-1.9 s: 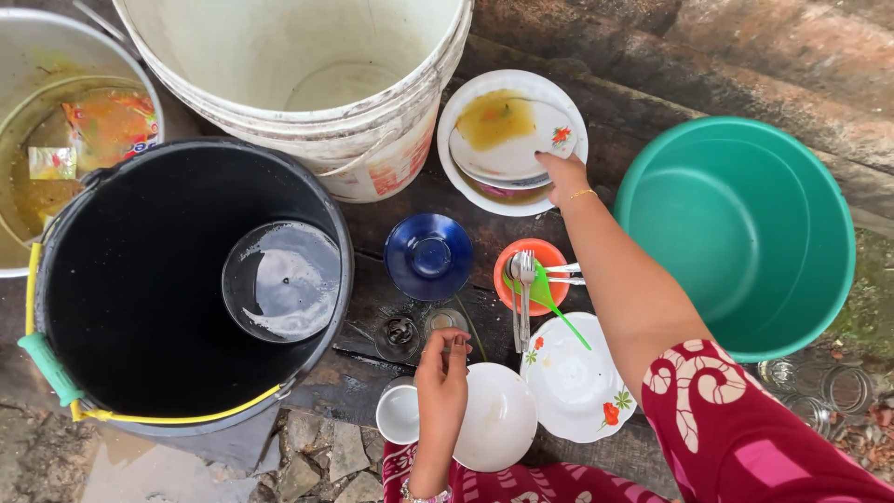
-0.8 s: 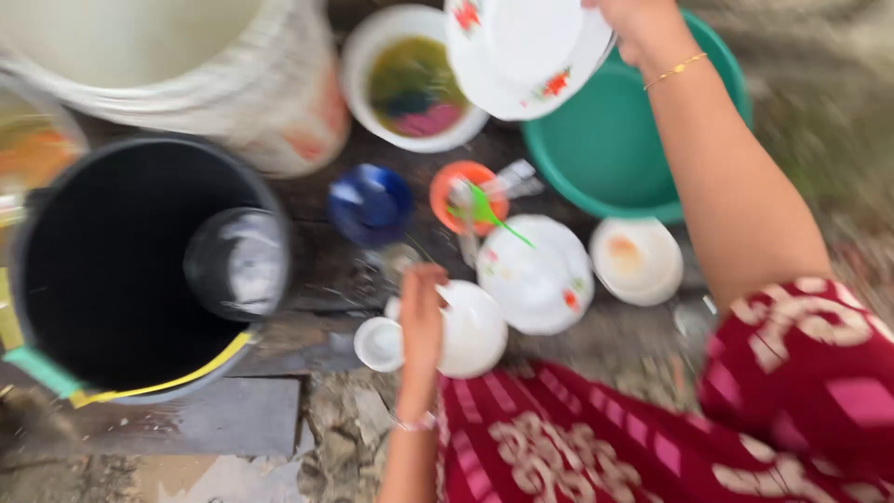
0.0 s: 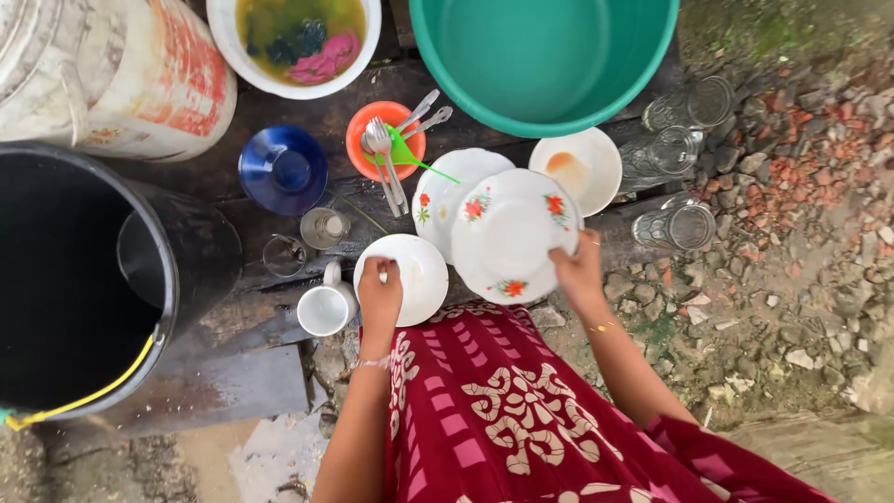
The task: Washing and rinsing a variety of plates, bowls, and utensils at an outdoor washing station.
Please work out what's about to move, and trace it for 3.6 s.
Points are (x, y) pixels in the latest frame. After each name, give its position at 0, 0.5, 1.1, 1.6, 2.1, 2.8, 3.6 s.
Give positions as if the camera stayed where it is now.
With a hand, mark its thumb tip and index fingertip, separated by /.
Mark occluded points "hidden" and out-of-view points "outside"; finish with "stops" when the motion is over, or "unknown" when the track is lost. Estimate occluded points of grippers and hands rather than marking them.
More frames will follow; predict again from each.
white plate with three red flowers: (514, 236) (484, 224) (475, 181) (480, 193) stops
plain white bowl: (402, 279) (398, 288) (471, 248) (610, 172) (596, 162) (588, 145) (588, 145)
thin green stem: (367, 218) (367, 218) (367, 218) (367, 218) (367, 218) (374, 217) (309, 222)
left hand: (393, 262)/(388, 265) (397, 319)/(384, 308) (437, 276)/(428, 252) (575, 187)/(556, 175) (567, 182)/(550, 180) (380, 269)/(383, 261) (315, 242)/(314, 223)
right hand: (555, 253)/(555, 236) (523, 238)/(526, 220) (512, 227)/(527, 214) (508, 225)/(506, 209) (500, 227)/(505, 206) (415, 225)/(415, 224) (361, 209)/(374, 211)

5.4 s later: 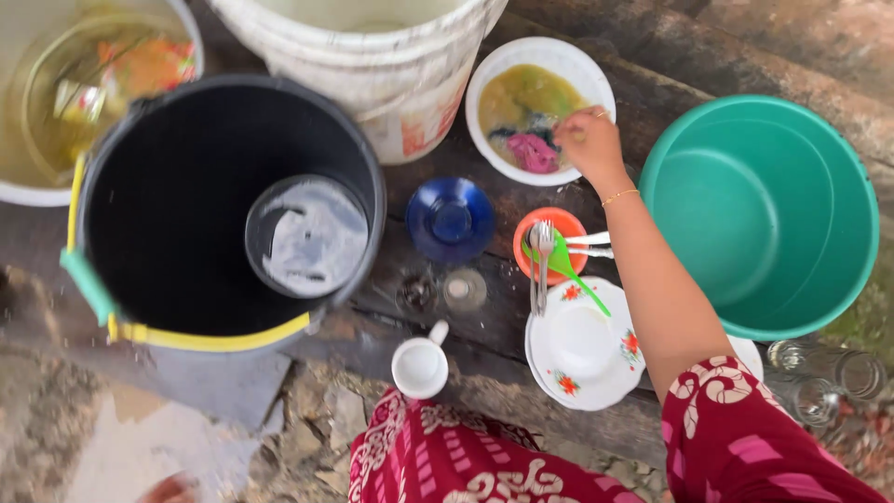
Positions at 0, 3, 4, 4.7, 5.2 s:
metal spoon: hidden (657, 433) (730, 330) (618, 259) (615, 235)
left hand: outside/(212, 488) outside (565, 349)/(543, 316) (570, 261)/(566, 215) (558, 246)/(555, 201)
right hand: (555, 139)/(552, 129) (689, 423)/(696, 424) (684, 326)/(678, 321) (604, 264)/(594, 261) (621, 284)/(607, 268)

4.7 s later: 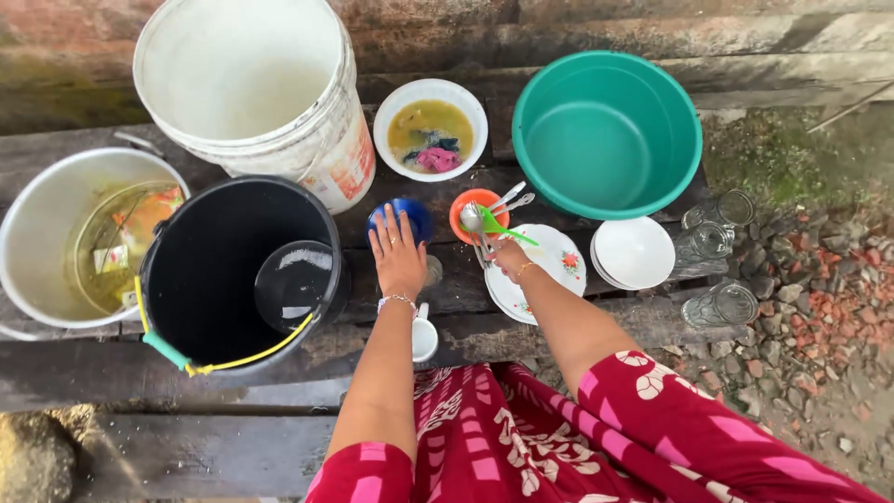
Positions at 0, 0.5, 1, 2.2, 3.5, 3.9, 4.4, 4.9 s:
white plate with three red flowers: (539, 272) (539, 272) (539, 272) (539, 272) (497, 264) (494, 276) (476, 248) (493, 229)
dark blue scrubbing cloth: (436, 144) (436, 144) (436, 144) (426, 118) (495, 274) (499, 293) (481, 232) (446, 230)
metal spoon: (476, 229) (441, 209) (441, 209) (441, 209) (441, 209) (441, 209) (441, 209) hidden
left hand: (423, 243)/(399, 211) (416, 238)/(395, 207) (441, 249)/(423, 229) (423, 239)/(411, 226) (464, 275)/(458, 275) (459, 260)/(455, 260) (425, 238)/(433, 236) (434, 227)/(443, 223)
right hand: (488, 241)/(483, 244) (490, 247)/(479, 241) (422, 178)/(409, 170) (429, 103)/(433, 91) (497, 280)/(497, 261) (499, 294)/(501, 281) (483, 231)/(490, 221) (446, 239)/(449, 227)

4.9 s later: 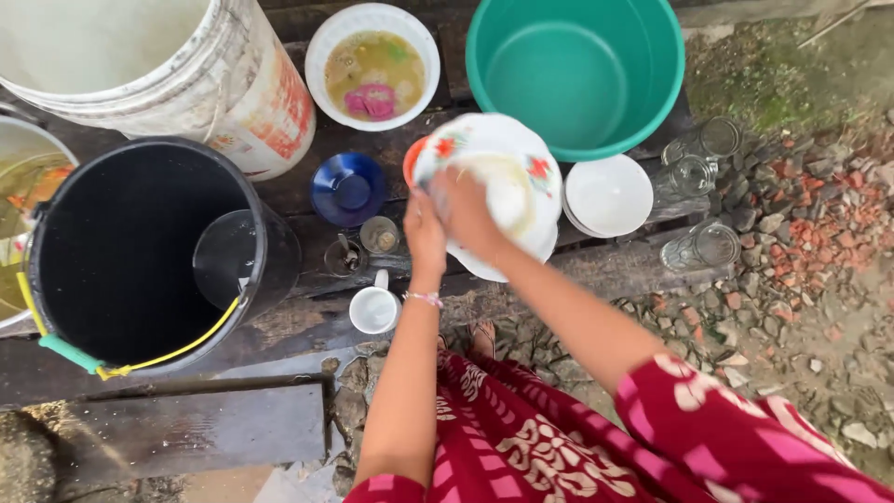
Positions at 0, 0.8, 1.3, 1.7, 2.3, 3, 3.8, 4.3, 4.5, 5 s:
white plate with three red flowers: (489, 184) (463, 203) (473, 205) (474, 213) (443, 223) (501, 187) (438, 172) (437, 189) (489, 211) (624, 250)
white plate with blue flowers: (503, 251) (503, 251) (503, 251) (503, 251) (503, 251) (503, 251) (503, 251) (503, 251) (503, 251) (512, 212)
dark blue scrubbing cloth: (436, 191) (451, 175) (405, 207) (436, 181) (483, 144) (466, 255) (455, 209) (509, 183) (535, 185) (626, 258)
left hand: (420, 191)/(431, 184) (391, 205)/(397, 196) (393, 215)/(386, 202) (391, 212)/(389, 201) (351, 232)/(369, 215) (409, 191)/(429, 174) (362, 200)/(374, 181) (360, 221)/(371, 194) (399, 211)/(417, 191) (488, 240)/(454, 238)
right hand: (437, 203)/(438, 188) (466, 189)/(438, 150) (423, 193)/(404, 163) (424, 207)/(411, 173) (464, 169)/(467, 134) (419, 213)/(404, 191) (427, 238)/(402, 218) (490, 186)/(501, 149) (532, 147)/(517, 149) (625, 277)/(631, 269)

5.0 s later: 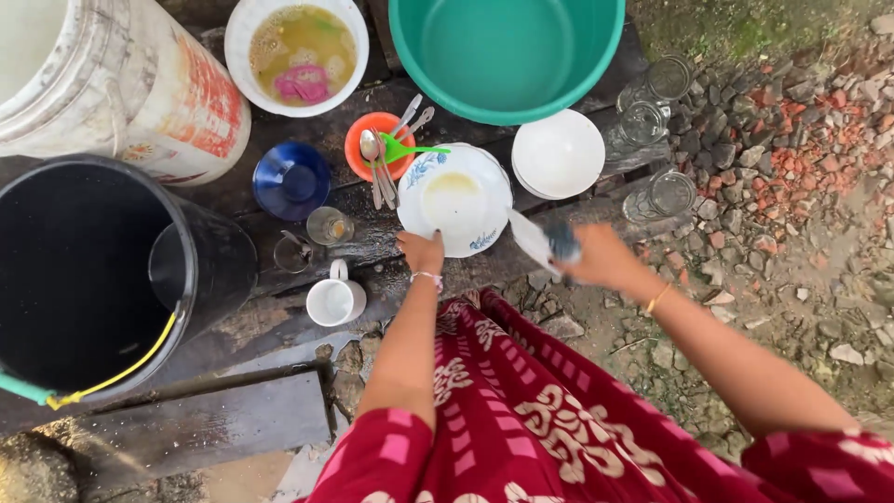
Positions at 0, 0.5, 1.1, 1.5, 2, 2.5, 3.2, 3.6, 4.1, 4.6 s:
white plate with three red flowers: (538, 243) (553, 242) stops
white plate with blue flowers: (454, 200) (436, 206) (435, 227) (438, 236) (430, 216) (365, 146) (346, 220) (373, 205) (417, 174) (397, 200)
dark blue scrubbing cloth: (562, 242) (523, 286) (533, 263) (408, 225) (384, 180) (355, 202) (370, 139) (463, 182) (423, 248) (410, 116)
left hand: (435, 231)/(400, 233) (408, 232)/(402, 229) (406, 251)/(393, 237) (401, 253)/(400, 244) (371, 229)/(370, 215) (299, 189)/(320, 183) (274, 241)/(283, 226) (299, 232)/(311, 216) (346, 147)/(369, 132) (322, 200)/(341, 185)
right hand: (556, 265)/(564, 254) (541, 296)/(528, 275) (526, 283)/(529, 257) (406, 227)/(408, 202) (373, 200)/(382, 180) (361, 223)/(356, 196) (370, 165)/(375, 112) (429, 169)/(425, 154) (437, 271)/(411, 245) (403, 105)/(400, 103)

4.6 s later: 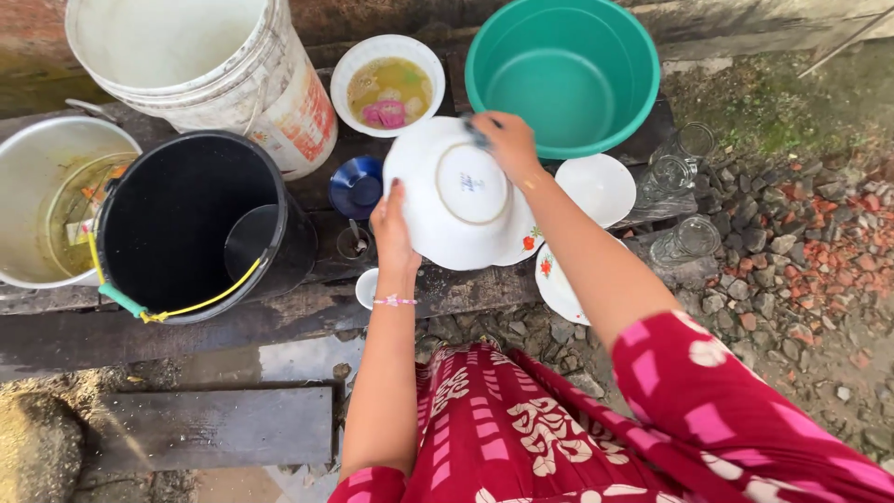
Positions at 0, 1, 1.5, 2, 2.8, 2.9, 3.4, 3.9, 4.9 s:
white plate with blue flowers: (458, 191) (438, 173) (467, 201) (600, 269) (578, 275) (576, 273) (584, 278) stops
scalloped white plate with red flowers and green leaves: (517, 235) (517, 235) (506, 228) (499, 223) (486, 219) (484, 220) (473, 232) (443, 239) (404, 209)
dark blue scrubbing cloth: (478, 133) (425, 170) (522, 147) (614, 250) (544, 305) (542, 303) (542, 296) (417, 232) (421, 172)
left hand: (399, 183)/(414, 179) (376, 188)/(391, 174) (394, 200)/(412, 188) (480, 254)/(472, 260) (469, 251)/(440, 251) (467, 250)/(444, 249) (451, 243)/(447, 235) (408, 240)/(393, 229) (349, 235)/(356, 224)
right hand: (475, 122)/(472, 124) (402, 203)/(400, 163) (511, 152)/(520, 134) (600, 268)/(603, 260) (557, 316)/(548, 302) (554, 315)/(548, 298) (548, 316)/(549, 286) (418, 245)/(413, 236) (444, 233)/(414, 194)

